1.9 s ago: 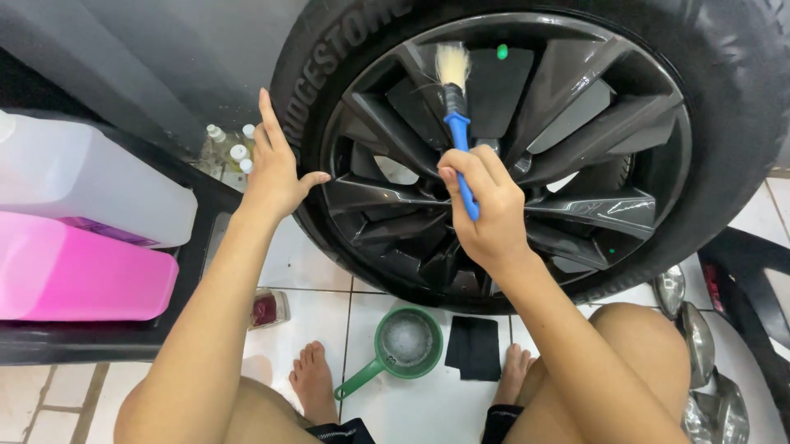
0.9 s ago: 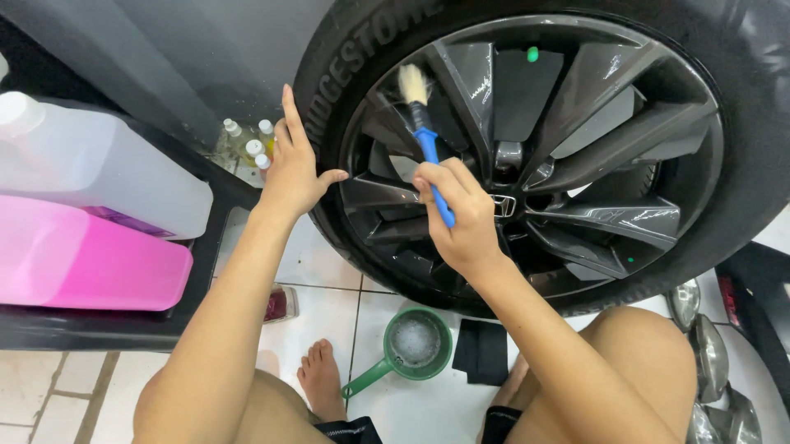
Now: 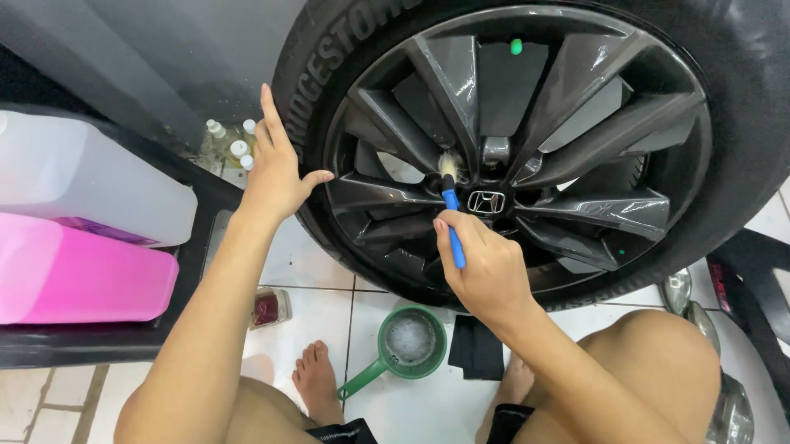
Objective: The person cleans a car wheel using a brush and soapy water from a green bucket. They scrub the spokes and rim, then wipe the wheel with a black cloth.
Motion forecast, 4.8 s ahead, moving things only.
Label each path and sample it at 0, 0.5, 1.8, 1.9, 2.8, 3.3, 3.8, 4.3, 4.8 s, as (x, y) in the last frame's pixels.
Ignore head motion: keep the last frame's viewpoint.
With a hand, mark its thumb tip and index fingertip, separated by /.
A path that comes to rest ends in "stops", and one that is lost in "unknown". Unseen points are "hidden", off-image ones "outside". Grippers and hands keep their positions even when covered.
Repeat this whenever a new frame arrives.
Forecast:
blue-handled detailing brush: (452, 206) (441, 220) (405, 186) (406, 189) (441, 223) (452, 235) (463, 237) (432, 234) (395, 221)
right hand: (439, 224)/(438, 222) (438, 243)/(434, 242) (401, 222)/(397, 215) (403, 222)/(400, 220) (429, 253)/(430, 253) (443, 264)/(444, 263) (450, 263)/(449, 262) (422, 259)/(425, 256) (385, 250)/(384, 247)

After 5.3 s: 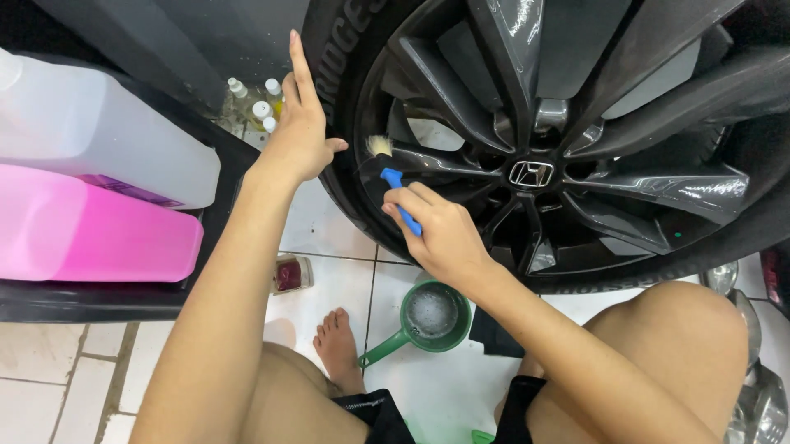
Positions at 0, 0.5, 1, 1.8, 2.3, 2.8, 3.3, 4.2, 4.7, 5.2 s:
blue-handled detailing brush: (394, 183) (403, 155) (391, 192) (397, 205) (413, 213) (400, 222) (391, 235) (445, 260) (447, 258) (502, 249)
right hand: (391, 207)/(389, 206) (401, 189)/(395, 189) (390, 212)/(389, 211) (392, 227)/(392, 223) (415, 235)/(407, 236) (399, 247)/(392, 250) (389, 255)/(382, 256) (444, 281)/(433, 281) (455, 282)/(442, 283) (502, 274)/(489, 271)

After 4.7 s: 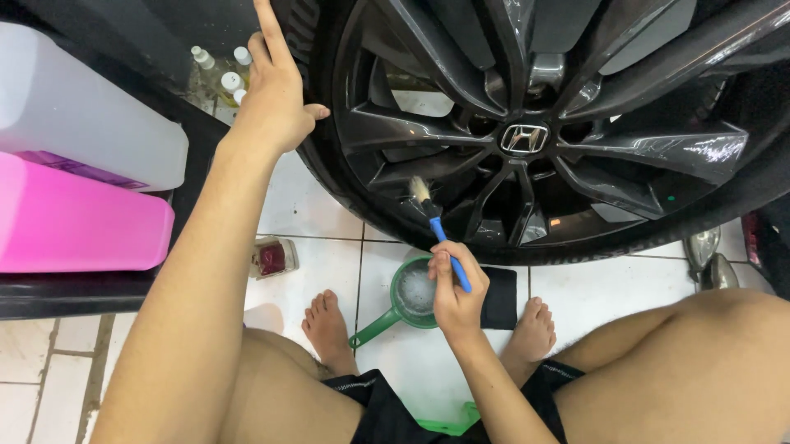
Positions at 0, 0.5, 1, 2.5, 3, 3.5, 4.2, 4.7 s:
blue-handled detailing brush: (438, 229) (503, 213) (540, 212) (497, 222) (435, 225) (446, 220) (443, 235) (479, 242)
left hand: (320, 113)/outside (321, 111)/outside (321, 110)/outside (321, 111)/outside (322, 111)/(267, 10) (324, 113)/(274, 17) (323, 111)/(276, 22) (323, 109)/(279, 22)
right hand: (447, 253)/(434, 256) (497, 243)/(482, 241) (509, 246)/(494, 245) (470, 244)/(456, 247) (435, 239)/(422, 244) (442, 241)/(430, 241) (435, 256)/(423, 259) (471, 256)/(457, 260)

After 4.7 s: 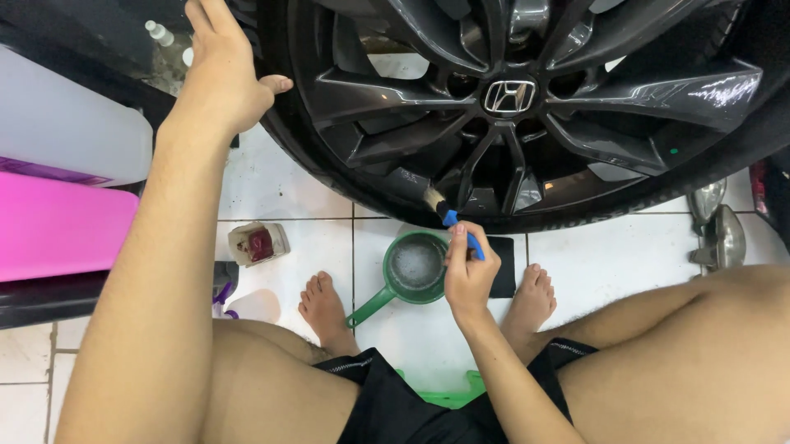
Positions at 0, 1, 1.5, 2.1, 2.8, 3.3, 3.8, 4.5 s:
blue-handled detailing brush: (453, 222) (460, 255) (432, 266) stops
black cloth: (502, 268) (502, 268) (488, 251) (499, 247) (483, 204) stops
left hand: (284, 80)/outside (288, 80)/(257, 27) (280, 81)/(257, 43) (287, 79)/(230, 12) (294, 79)/outside (292, 78)/outside (288, 77)/outside (291, 81)/outside
right hand: (458, 230)/(444, 235) (474, 249)/(462, 250) (483, 273)/(484, 257) (512, 254)/(521, 237) (478, 231)/(482, 195) (473, 239)/(477, 200) stops

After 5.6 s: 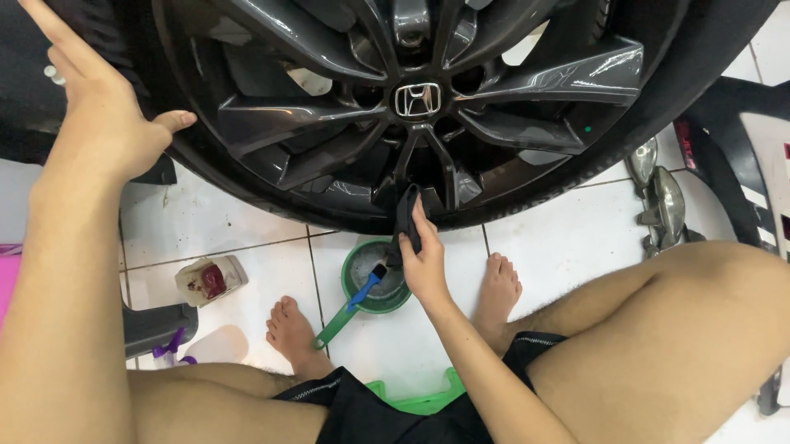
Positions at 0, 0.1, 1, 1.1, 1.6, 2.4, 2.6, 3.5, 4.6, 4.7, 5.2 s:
black cloth: (406, 220) (404, 220) (401, 197) (399, 194) (412, 179) (446, 162) (420, 141) (460, 179) (471, 197) (469, 197) (458, 216)
left hand: (190, 113)/(23, 5) (188, 113)/(28, 6) (189, 109)/outside (190, 111)/outside (188, 111)/outside (187, 111)/outside (191, 112)/outside (188, 113)/(60, 20) (186, 114)/(73, 48) (189, 114)/(69, 34) (185, 116)/(70, 45)
right hand: (404, 237)/(414, 199) (402, 234)/(414, 198) (401, 216)/(413, 177) (399, 213)/(409, 172) (419, 205)/(412, 162) (454, 192)/(440, 155) (446, 182)/(427, 136) (462, 217)/(462, 169) (466, 225)/(474, 185) (466, 225)/(474, 185) (452, 228)/(470, 198)

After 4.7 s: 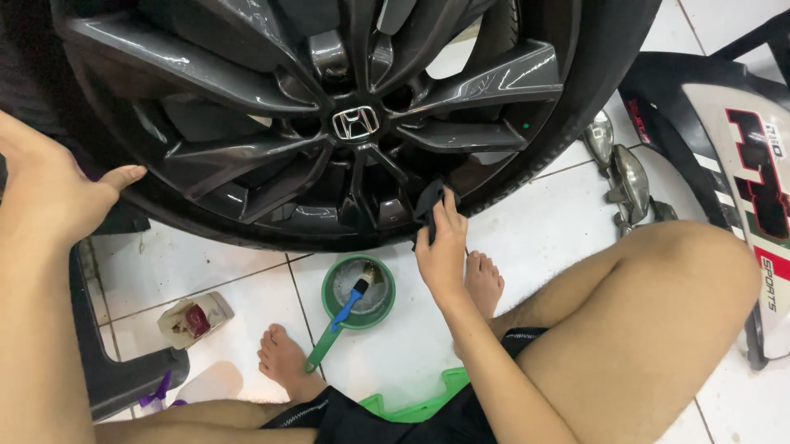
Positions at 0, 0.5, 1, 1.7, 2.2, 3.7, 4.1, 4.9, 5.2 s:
black cloth: (428, 203) (422, 223) (419, 213) (412, 181) (383, 163) (374, 167) (390, 158) (403, 180) (398, 162)
left hand: (138, 165)/(3, 109) (133, 168)/(6, 118) (137, 163)/outside (136, 169)/outside (136, 169)/outside (137, 166)/outside (143, 165)/outside (140, 170)/outside (141, 170)/outside
right hand: (430, 230)/(431, 190) (419, 235)/(432, 203) (415, 227)/(427, 198) (410, 219)/(406, 180) (380, 186)/(383, 145) (382, 162)/(391, 172) (401, 144)/(405, 182) (400, 208)/(396, 159) (384, 184)/(396, 146)

